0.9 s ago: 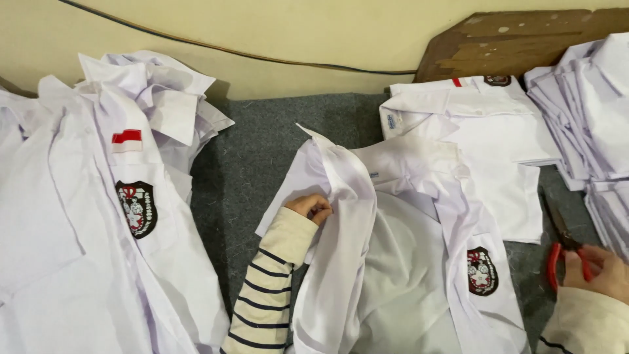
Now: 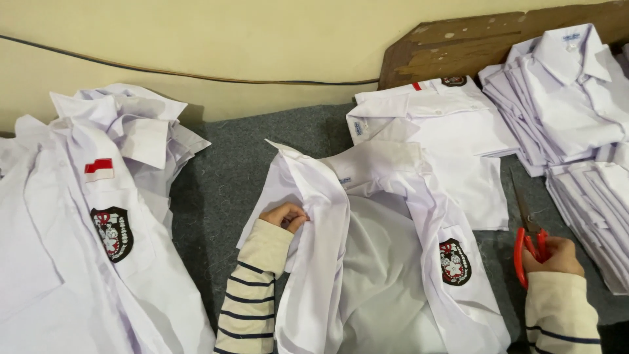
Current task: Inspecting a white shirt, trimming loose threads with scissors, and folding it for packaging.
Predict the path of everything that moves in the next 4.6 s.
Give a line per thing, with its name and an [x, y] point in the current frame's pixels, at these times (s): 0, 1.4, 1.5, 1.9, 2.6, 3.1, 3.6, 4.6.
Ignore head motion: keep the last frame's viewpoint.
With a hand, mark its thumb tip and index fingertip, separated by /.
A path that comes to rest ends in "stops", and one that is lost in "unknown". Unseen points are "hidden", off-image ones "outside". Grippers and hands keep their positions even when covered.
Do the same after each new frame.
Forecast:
red-handled scissors: [528, 230] [355, 238] [355, 238] [353, 238] [351, 238] stops
unbuttoned white shirt with badge: [374, 256] [368, 244] stops
right hand: [520, 249]/[546, 242] [356, 255]/[370, 237] [356, 255]/[368, 236] [355, 252]/[371, 238] [353, 253]/[370, 241] [351, 251]/[369, 239] [351, 255]/[368, 242] [347, 257]/[367, 242]

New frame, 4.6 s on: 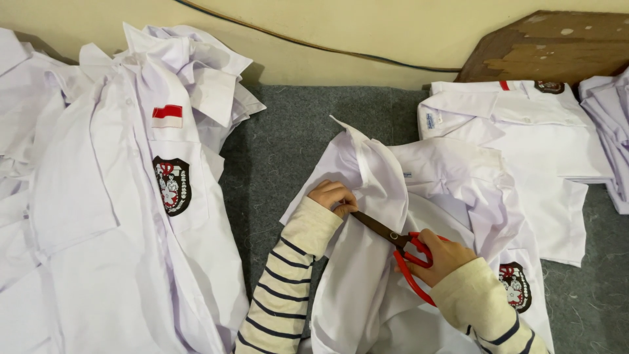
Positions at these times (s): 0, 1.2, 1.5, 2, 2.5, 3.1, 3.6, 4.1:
red-handled scissors: [399, 241] [397, 241] [396, 241] [396, 241] [395, 240] [495, 256] [554, 262] [605, 268]
left hand: [355, 205]/[353, 207] [351, 206]/[353, 209] [354, 206]/[353, 208] [354, 205]/[353, 209] [353, 205]/[352, 208] [268, 166]/[271, 166] [245, 168]/[244, 163] [266, 162]/[267, 152]
right hand: [397, 261]/[419, 249] [397, 258]/[418, 250] [394, 261]/[417, 253] [392, 260]/[416, 252] [395, 257]/[416, 250] [485, 279]/[501, 269] unknown

